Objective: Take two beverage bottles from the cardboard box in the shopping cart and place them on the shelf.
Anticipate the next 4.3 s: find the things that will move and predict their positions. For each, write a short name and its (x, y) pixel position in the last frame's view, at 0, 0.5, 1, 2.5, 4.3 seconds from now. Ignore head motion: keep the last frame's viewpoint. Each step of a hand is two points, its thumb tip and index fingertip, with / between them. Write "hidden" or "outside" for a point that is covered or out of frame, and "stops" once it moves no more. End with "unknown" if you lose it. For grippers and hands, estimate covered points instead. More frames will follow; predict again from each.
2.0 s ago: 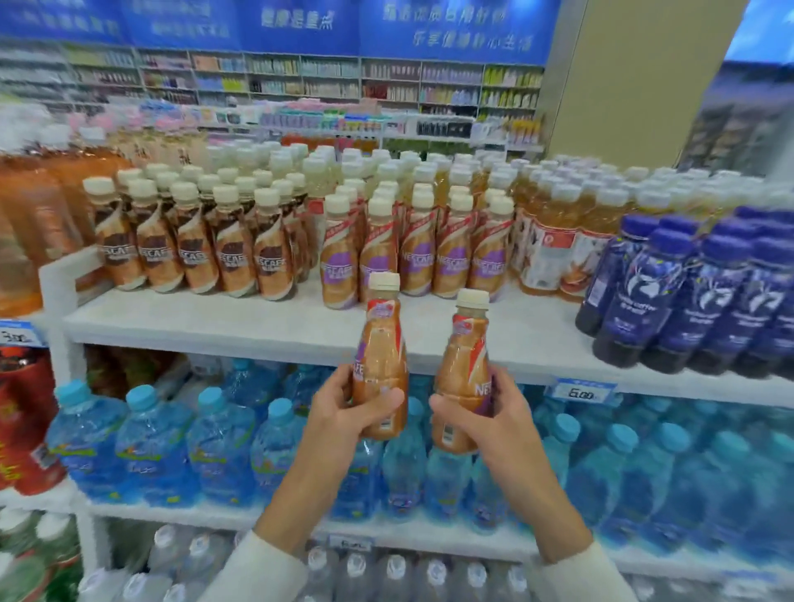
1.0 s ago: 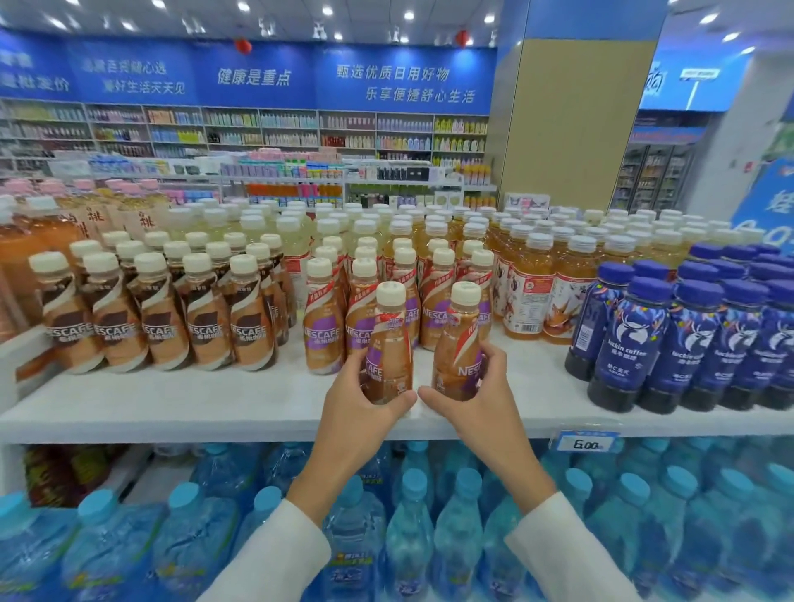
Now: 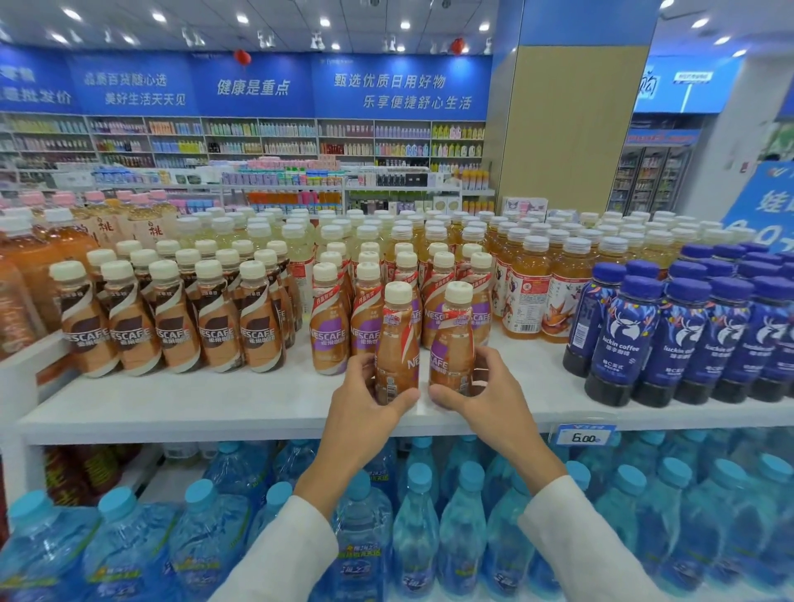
Nescafe coffee bottle with purple label: (397, 346) (404, 348) (405, 344) (409, 318) hidden
Nescafe coffee bottle with purple label: (453, 346) (450, 346) (451, 345) (445, 319) hidden
left hand: (422, 391)/(382, 355) (406, 393)/(390, 356) (423, 384)/(390, 349) (416, 350)/(395, 345) unknown
right hand: (427, 387)/(462, 347) (433, 390)/(454, 355) (436, 390)/(461, 352) (437, 355)/(454, 328) outside

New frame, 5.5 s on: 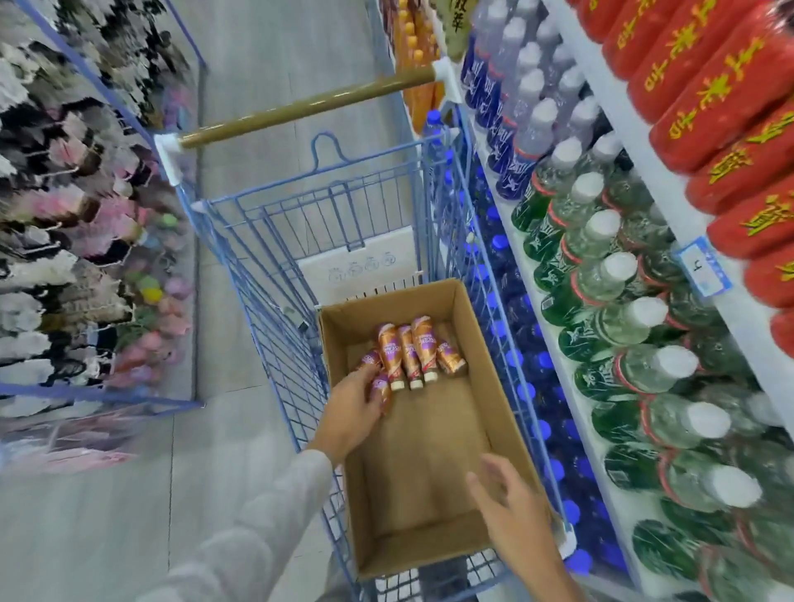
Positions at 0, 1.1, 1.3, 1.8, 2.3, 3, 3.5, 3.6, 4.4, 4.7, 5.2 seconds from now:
Nescafe coffee bottle with purple label: (391, 354) (389, 335) (368, 347) (366, 374) (371, 372) (395, 431) outside hidden hidden hidden hidden
Nescafe coffee bottle with purple label: (426, 345) (426, 345) (426, 345) (423, 335) (436, 370) (490, 403) outside hidden hidden hidden hidden
left hand: (382, 390)/(386, 372) (398, 346)/(391, 330) (376, 348)/(376, 343) (375, 373)/(369, 371) (378, 365)/(376, 365) (404, 418)/(405, 401) unknown
right hand: (466, 477)/(474, 456) (421, 435)/(424, 428) (420, 362)/(417, 363) (437, 325)/(421, 338) (430, 357)/(433, 358) (476, 413)/(477, 383) outside outside unknown

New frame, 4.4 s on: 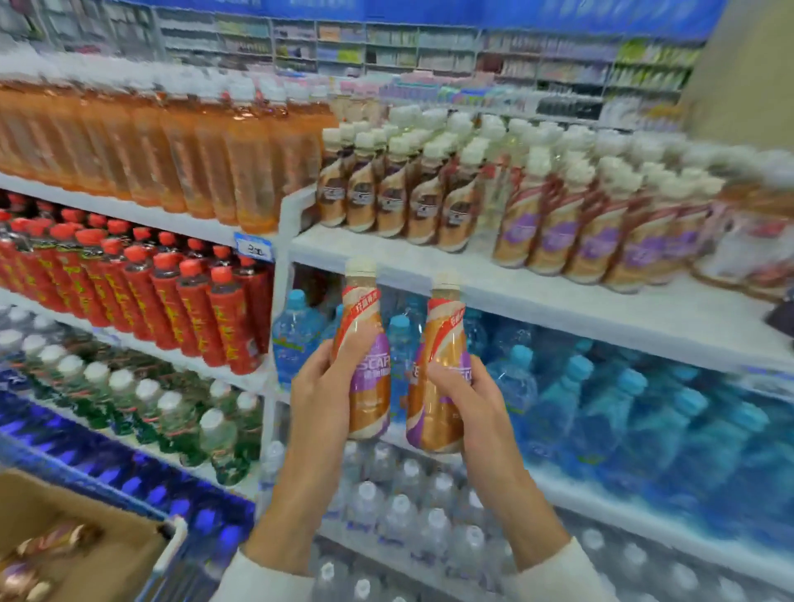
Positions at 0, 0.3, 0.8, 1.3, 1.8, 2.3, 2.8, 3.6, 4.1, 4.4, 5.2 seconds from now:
Nescafe coffee bottle with purple label: (363, 354) (556, 322) (650, 257) (628, 250) (625, 252) (620, 253) (622, 252) (602, 248) (516, 229) stops
Nescafe coffee bottle with purple label: (440, 366) (631, 335) (710, 274) (681, 263) (676, 262) (677, 259) (700, 248) (690, 246) (691, 244) stops
left hand: (370, 334)/(378, 344) (555, 309)/(552, 324) (660, 253)/(650, 247) (644, 254)/(619, 243) (630, 296)/(594, 260) (616, 293)/(592, 259) (617, 293)/(597, 259) (595, 289)/(581, 255) (512, 268)/(497, 237) (512, 268)/(497, 235) (493, 303)/(488, 274)
right hand: (429, 373)/(424, 361) (620, 340)/(600, 332) (683, 277)/(688, 270) (649, 274)/(675, 257) (638, 304)/(672, 273) (634, 298)/(678, 274) (661, 281)/(700, 257) (658, 278)/(698, 249) (657, 275)/(693, 251) (657, 278)/(692, 252) (667, 313)/(687, 290)

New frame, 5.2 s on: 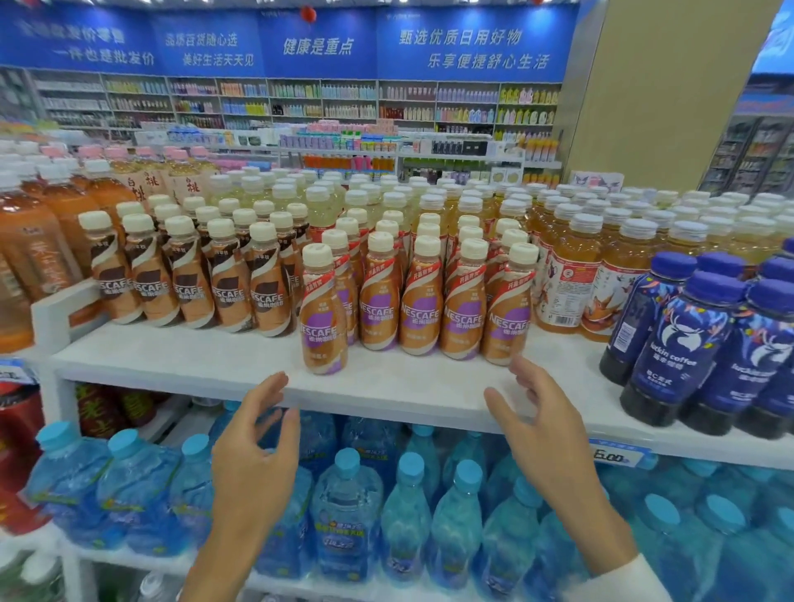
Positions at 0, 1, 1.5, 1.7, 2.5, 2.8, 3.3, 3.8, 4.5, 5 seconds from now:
left hand: (293, 410)/(286, 374) outside unknown
right hand: (490, 389)/(512, 354) outside outside outside outside outside outside outside outside outside

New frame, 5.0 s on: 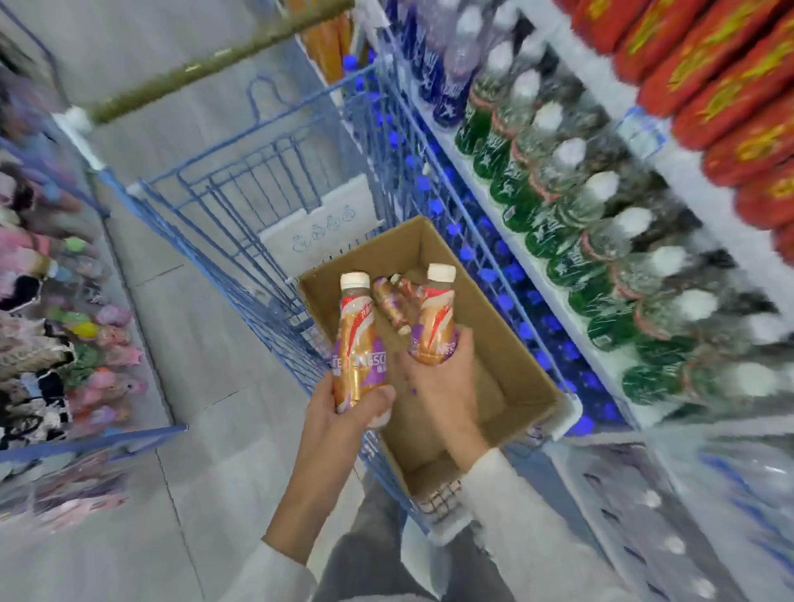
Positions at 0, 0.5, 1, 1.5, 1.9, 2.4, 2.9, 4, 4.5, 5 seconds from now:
Nescafe coffee bottle with purple label: (360, 351) outside outside hidden hidden hidden hidden hidden hidden hidden
Nescafe coffee bottle with purple label: (433, 325) outside outside hidden hidden hidden hidden hidden hidden hidden
left hand: (398, 391)/(374, 368) outside outside unknown
right hand: (398, 355)/(430, 336) outside outside unknown

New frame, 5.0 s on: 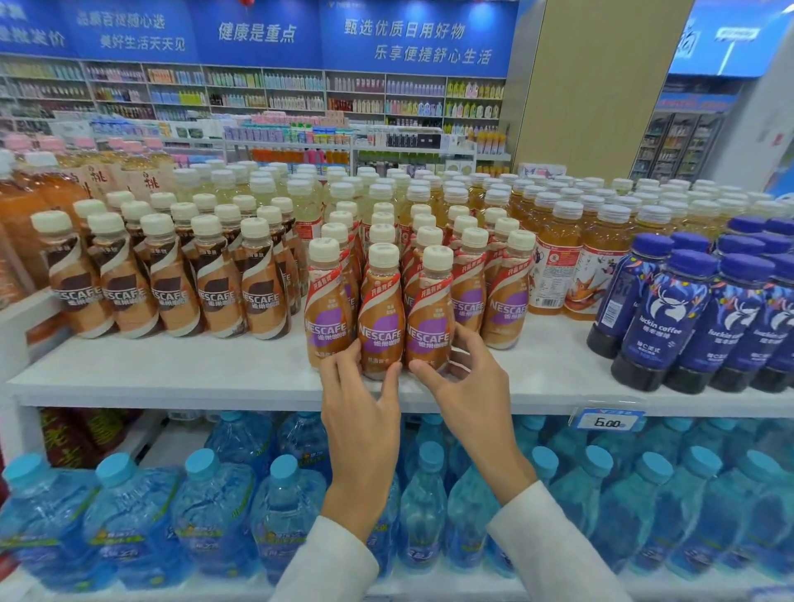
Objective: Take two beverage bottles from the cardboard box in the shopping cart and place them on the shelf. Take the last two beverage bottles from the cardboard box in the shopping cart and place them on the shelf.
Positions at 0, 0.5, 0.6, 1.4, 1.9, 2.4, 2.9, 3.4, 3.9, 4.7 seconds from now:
left hand: (399, 363)/(362, 340) (396, 360)/(360, 337) (395, 360)/(359, 337) (332, 349)/(287, 313) (342, 354)/(311, 318) (344, 356)/(312, 323) (287, 419)/(257, 384) outside unknown
right hand: (410, 360)/(442, 320) (407, 353)/(441, 315) (409, 354)/(442, 315) (409, 354)/(442, 312) (410, 354)/(442, 312) (412, 354)/(441, 312) (420, 400)/(448, 353) outside outside outside

